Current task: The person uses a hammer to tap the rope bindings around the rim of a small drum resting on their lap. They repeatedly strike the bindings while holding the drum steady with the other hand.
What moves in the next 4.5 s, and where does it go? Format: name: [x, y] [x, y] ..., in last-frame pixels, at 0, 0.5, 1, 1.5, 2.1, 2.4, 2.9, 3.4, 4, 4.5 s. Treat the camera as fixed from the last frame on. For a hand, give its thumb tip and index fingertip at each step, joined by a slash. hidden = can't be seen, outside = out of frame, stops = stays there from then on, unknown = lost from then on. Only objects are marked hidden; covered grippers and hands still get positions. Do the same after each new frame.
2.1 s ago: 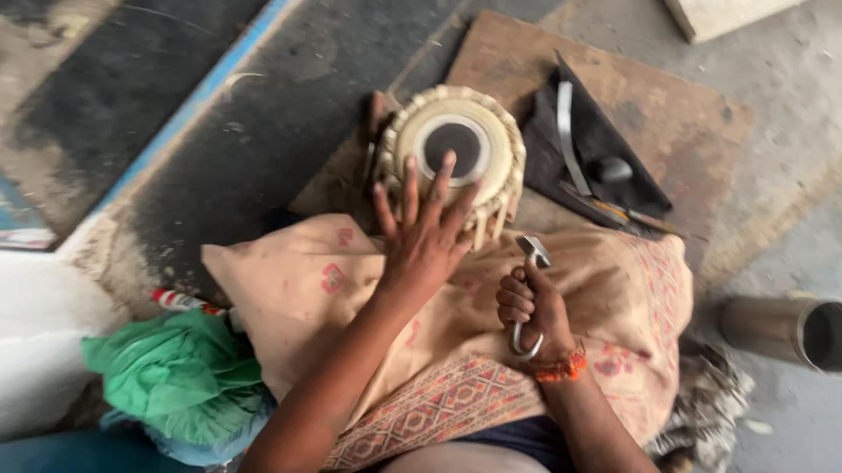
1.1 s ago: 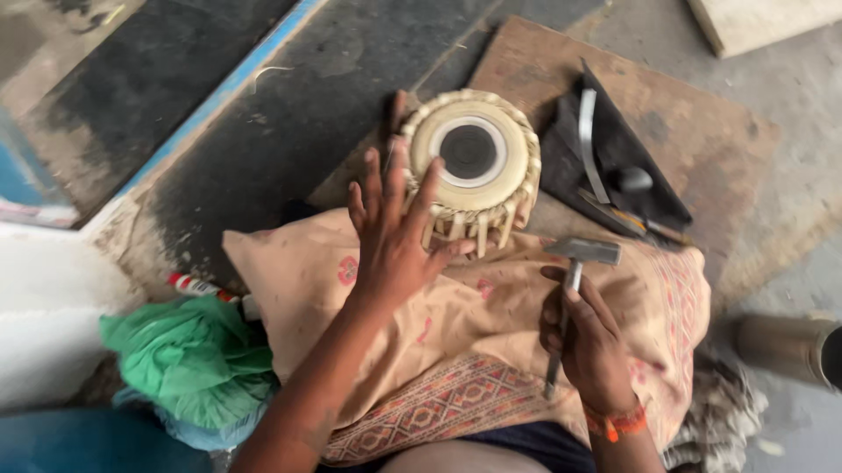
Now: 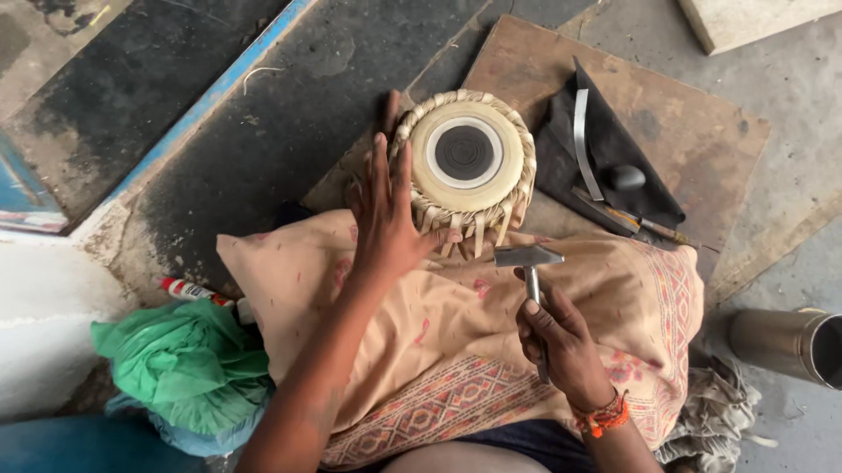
small tabla drum: [463, 162] [463, 164] [462, 159] [465, 159] [465, 162] [467, 165] [470, 171] [471, 170] [459, 170] [486, 165]
metal hammer with hooked handle: [533, 292] [621, 347] [551, 274] [540, 250] [583, 281] [549, 289] [554, 299] [515, 299] [550, 248] [549, 271]
left hand: [466, 231]/[405, 142] [496, 231]/[500, 179] [503, 243]/[505, 178] [500, 243]/[486, 166] [465, 247]/[439, 164] [487, 231]/[404, 162] [503, 249]/[459, 174] [466, 124]/[442, 68] [418, 115]/[382, 94] [506, 217]/[460, 146]
right hand: [530, 305]/[518, 275] [575, 316]/[573, 283] [549, 288]/[542, 272] [541, 270]/[545, 241] [582, 296]/[565, 271] [542, 300]/[531, 303] [555, 297]/[525, 296] [523, 286]/[502, 291] [543, 213]/[538, 238] [553, 256]/[540, 268]

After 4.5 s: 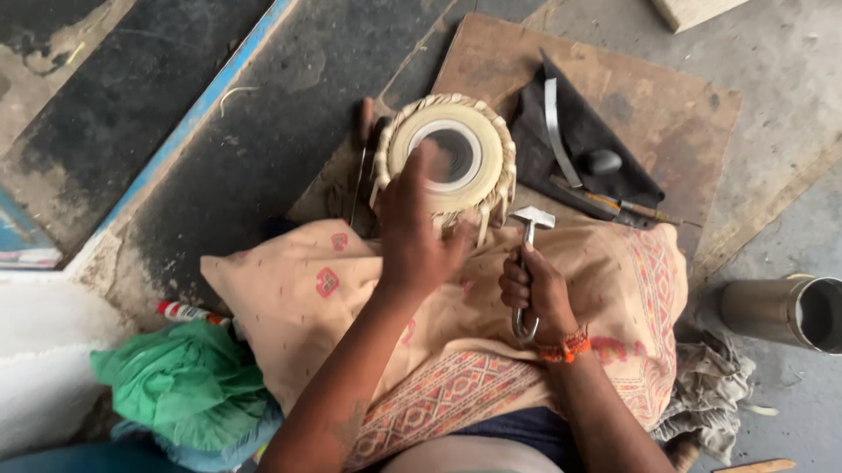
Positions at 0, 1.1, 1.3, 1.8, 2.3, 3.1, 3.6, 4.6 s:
small tabla drum: [443, 164] [442, 165] [452, 166] [441, 168] [445, 171] [423, 192] [455, 171] [454, 165]
metal hammer with hooked handle: [526, 260] [524, 269] [524, 272] [522, 274] [521, 277] [567, 227] [586, 236] [578, 240]
left hand: [468, 212]/[417, 148] [484, 242]/[482, 168] [478, 228]/[412, 160] [459, 259]/[438, 193] [537, 166]/[509, 86] [436, 132]/[411, 120] [491, 128]/[454, 63] [520, 239]/[489, 165]
right hand: [528, 245]/[517, 258] [530, 253]/[517, 266] [530, 257]/[516, 270] [525, 261]/[514, 273] [521, 260]/[512, 276] [546, 200]/[545, 219] [583, 219]/[576, 229] [563, 242]/[549, 236]

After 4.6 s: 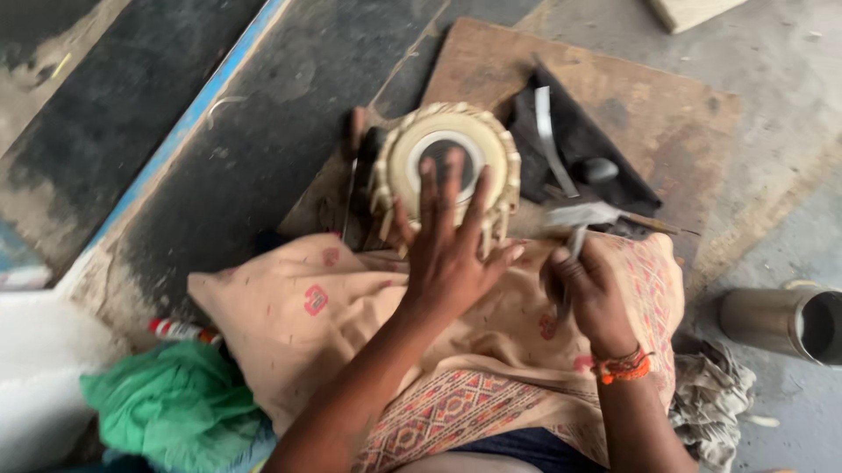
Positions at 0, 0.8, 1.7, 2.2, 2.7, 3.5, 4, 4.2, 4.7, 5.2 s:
small tabla drum: [446, 175] [444, 172] [442, 174] [445, 174] [441, 176] [444, 174] [448, 177] [445, 180] [450, 181] [449, 193]
metal hammer with hooked handle: [575, 247] [561, 225] [556, 259] [569, 263] [550, 295] [545, 288] [539, 297] [539, 300] [543, 296] [536, 305]
left hand: [515, 248]/[481, 175] [503, 241]/[467, 174] [430, 243]/[374, 178] [445, 238]/[388, 178] [499, 241]/[450, 181] [460, 264]/[436, 211] [460, 244]/[380, 156] [451, 242]/[375, 167] [506, 269]/[489, 188] [485, 267]/[436, 204]
right hand: [559, 250]/[545, 243] [564, 236]/[558, 220] [552, 268]/[543, 250] [563, 274]/[553, 249] [551, 298]/[530, 298] [545, 288]/[518, 284] [542, 297]/[511, 294] [539, 300]/[511, 296] [545, 298]/[516, 296] [544, 305]/[515, 296]

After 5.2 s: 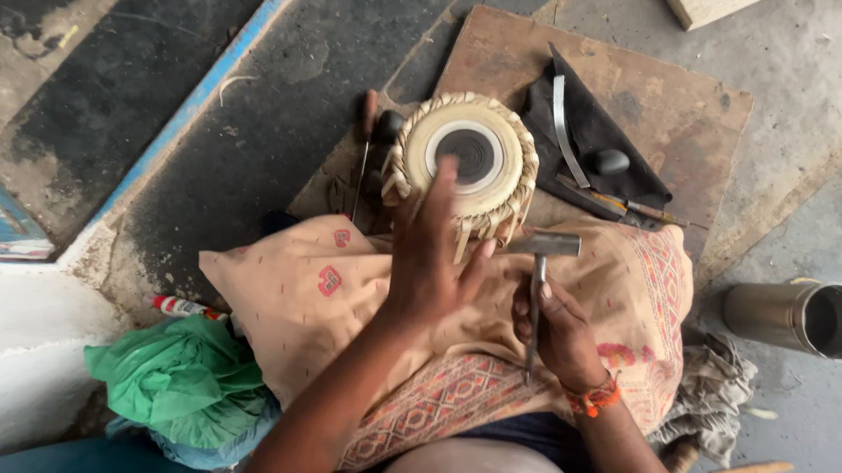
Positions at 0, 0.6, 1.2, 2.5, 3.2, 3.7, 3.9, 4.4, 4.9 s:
metal hammer with hooked handle: [538, 286] [530, 286] [544, 260] [574, 236] [528, 271] [548, 267] [536, 266] [512, 254] [565, 233]
left hand: [492, 241]/[449, 177] [522, 121]/[489, 92] [509, 98]/[473, 63] [520, 225]/[507, 154] [468, 232]/[412, 146] [450, 252]/[430, 167] [506, 232]/[480, 163] [491, 225]/[481, 166] [484, 229]/[490, 167]
right hand: [545, 286]/[517, 278] [537, 266]/[522, 274] [550, 237]/[538, 248] [583, 253]/[572, 233] [529, 284]/[522, 263] [546, 282]/[541, 260] [542, 280]/[535, 261] [513, 262]/[510, 232] [566, 244]/[563, 226]

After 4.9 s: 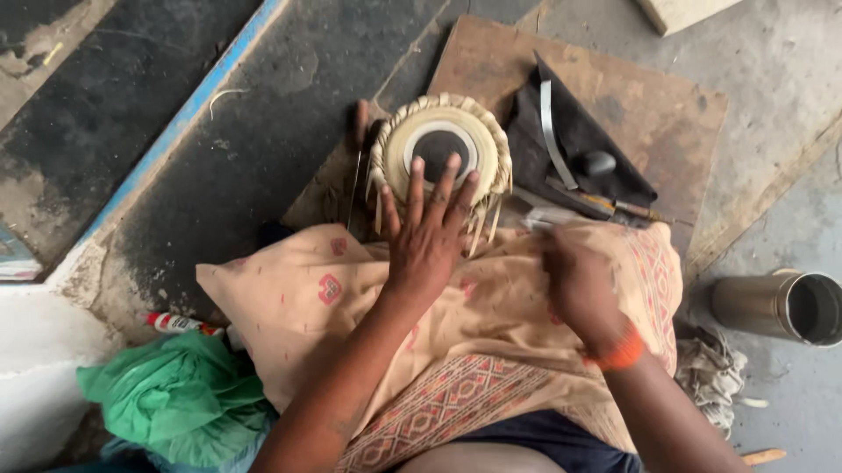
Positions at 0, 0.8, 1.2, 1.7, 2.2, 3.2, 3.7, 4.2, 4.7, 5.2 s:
small tabla drum: [439, 164] [439, 165] [443, 172] [441, 170] [442, 172] [442, 178] [439, 179] [443, 182] [439, 181] [437, 179]
metal hammer with hooked handle: [550, 234] [543, 257] [545, 260] [538, 267] [536, 270] [521, 284] [521, 298] [523, 299] [549, 281] [583, 240]
left hand: [471, 234]/[475, 172] [451, 244]/[421, 173] [458, 240]/[386, 179] [491, 242]/[457, 176] [444, 254]/[402, 173] [463, 250]/[458, 201] [448, 261]/[421, 200] [441, 262]/[390, 175] [496, 259]/[483, 194] [504, 261]/[465, 190]
right hand: [551, 245]/[547, 228] [545, 267]/[530, 251] [549, 270]/[533, 252] [542, 279]/[528, 259] [536, 281]/[524, 260] [522, 297]/[516, 278] [516, 300]/[513, 310] [521, 305]/[513, 308] [551, 297]/[540, 296] [589, 259]/[577, 248]

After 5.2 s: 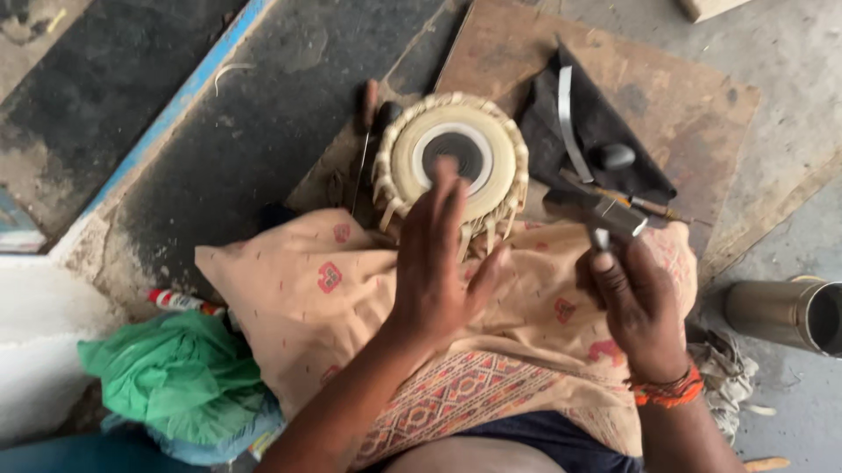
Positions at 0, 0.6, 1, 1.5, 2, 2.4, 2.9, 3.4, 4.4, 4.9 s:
metal hammer with hooked handle: [600, 238] [564, 233] [580, 250] [562, 261] [545, 274] [547, 290] [543, 264] [536, 259] [560, 264] [560, 262]
left hand: [516, 256]/[480, 180] [496, 247]/[464, 181] [468, 259]/[432, 184] [469, 249]/[393, 176] [511, 259]/[475, 181] [487, 255]/[487, 195] [493, 245]/[475, 178] [485, 259]/[482, 186] [475, 255]/[442, 189] [466, 249]/[396, 182]
right hand: [606, 258]/[593, 246] [563, 247]/[561, 225] [580, 263]/[570, 244] [562, 275]/[551, 255] [546, 290]/[540, 269] [549, 307]/[547, 281] [549, 285]/[546, 273] [536, 277]/[540, 252] [557, 277]/[552, 257] [560, 277]/[551, 256]

